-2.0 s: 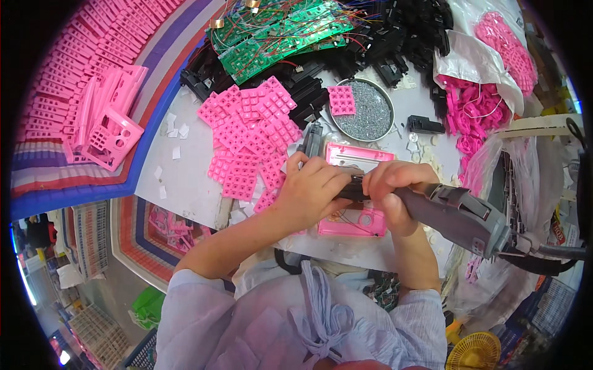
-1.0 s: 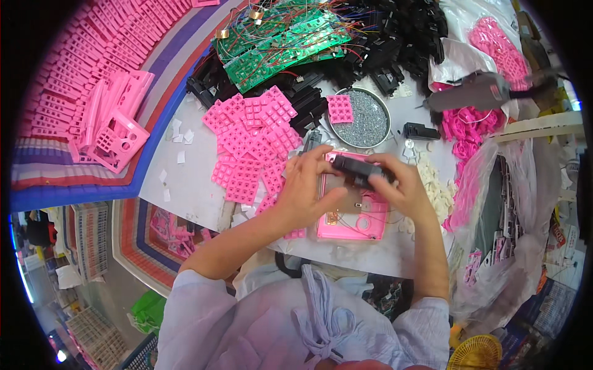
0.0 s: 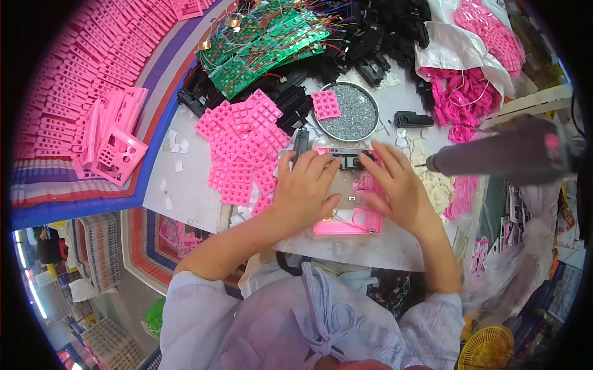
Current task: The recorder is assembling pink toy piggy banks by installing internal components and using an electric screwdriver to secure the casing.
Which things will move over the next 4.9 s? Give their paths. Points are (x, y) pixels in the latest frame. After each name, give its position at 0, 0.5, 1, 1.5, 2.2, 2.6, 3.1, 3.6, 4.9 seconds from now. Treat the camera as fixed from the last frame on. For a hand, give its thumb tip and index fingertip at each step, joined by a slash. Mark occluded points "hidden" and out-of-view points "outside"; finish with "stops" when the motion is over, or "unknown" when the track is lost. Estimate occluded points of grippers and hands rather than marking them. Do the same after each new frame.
gray electric screwdriver: (500, 154) (463, 115) (477, 176) (468, 171) (413, 110) (434, 64) stops
pink panel with circuit board: (347, 194) (347, 194) (347, 194) (347, 195) (347, 194) (191, 243) (213, 251) hidden hidden
black plastic roller mechanism: (348, 160) (351, 160) (351, 160) (362, 159) (366, 162) (169, 213) hidden hidden hidden
dark pink plastic knob: hidden hidden hidden hidden hidden hidden (469, 125) (360, 192) (363, 201)
pink panel with keypad holes: (118, 155) (118, 155) (118, 155) (118, 155) (118, 155) (118, 155) (118, 155) (118, 155) (112, 143)
left hand: (334, 196)/(339, 166) (365, 113)/(359, 110) (361, 170)/(360, 167) (364, 172)/(362, 158) (352, 172)/(357, 153) (171, 233)/(172, 190) (209, 244)/(201, 237) (346, 238)/(359, 210) (85, 158)/(76, 143)
right hand: (370, 188)/(366, 156) (406, 139)/(398, 92) (424, 171)/(428, 135) (408, 155)/(417, 136) (377, 137)/(371, 107) (451, 138)/(453, 132) (465, 130)/(466, 131) (366, 191)/(371, 190) (468, 183)/(470, 178)

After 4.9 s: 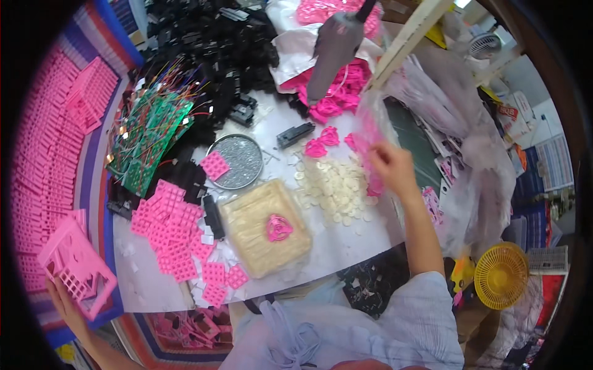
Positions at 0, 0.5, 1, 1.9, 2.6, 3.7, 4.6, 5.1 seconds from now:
pink panel with keypad holes: (78, 266) (199, 247) (231, 239) (246, 230) (240, 240) (233, 225) (238, 220) (262, 231)
printed cartoon faceplate: hidden hidden (318, 177) (217, 234) (241, 243) (241, 233) (244, 234) hidden
left hand: (63, 285)/(51, 274) (169, 258)/(159, 227) (215, 238)/(234, 225) (215, 234)/(161, 207) (239, 240)/(191, 204) (201, 237)/(210, 242) (210, 239)/(199, 225) (254, 278)/(254, 267)
right hand: (372, 157)/(371, 151) (449, 140)/(451, 136) (361, 182)/(349, 166) (262, 243)/(256, 231) (256, 256)/(241, 230) (274, 253)/(261, 221) (272, 225)/(278, 211) (307, 257)/(291, 237)

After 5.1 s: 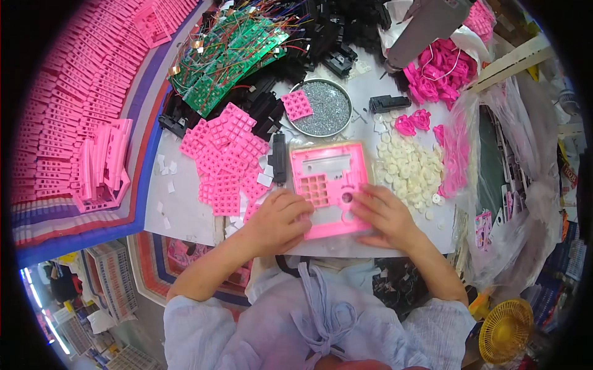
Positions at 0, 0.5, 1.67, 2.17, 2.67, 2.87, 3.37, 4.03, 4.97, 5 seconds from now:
pink panel with keypad holes: (331, 190) (330, 184) (332, 183) (331, 183) (335, 184) (321, 182) stops
left hand: (301, 235)/(307, 224) (328, 233)/(333, 206) (341, 225)/(337, 213) (337, 227)/(337, 214) (340, 225)/(340, 213) (330, 156)/(325, 151) (348, 100)/(343, 101) (364, 202)/(363, 200) (361, 221)/(349, 217) (361, 221)/(349, 217)
right hand: (363, 232)/(357, 206) (394, 158)/(396, 150) (357, 194)/(359, 188) (352, 190)/(357, 185) (353, 190)/(362, 185) (381, 165)/(397, 160) (428, 73)/(429, 61) (432, 153)/(424, 164) (447, 179)/(438, 194) (448, 180)/(438, 194)

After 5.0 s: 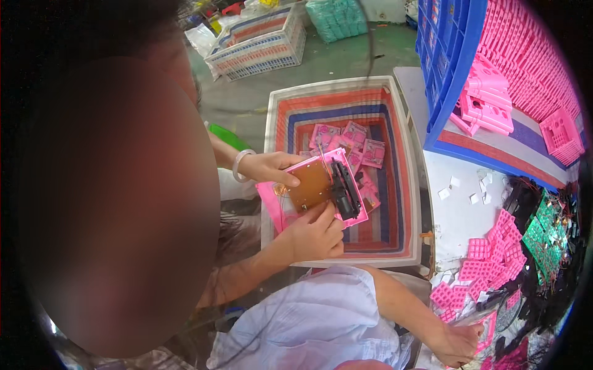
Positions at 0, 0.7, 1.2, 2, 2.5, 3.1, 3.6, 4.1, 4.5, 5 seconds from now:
left hand: (453, 365)/(453, 356) (453, 368)/(453, 359) outside/(452, 363) outside/(453, 363) outside/(452, 365) outside/(452, 367) (500, 306)/(500, 303) (499, 310)/(500, 307) (485, 331)/(488, 330) (455, 347)/(458, 346)
right hand: outside outside outside outside outside outside outside outside/(487, 369) (478, 369)/(487, 365) (480, 369)/(486, 366)

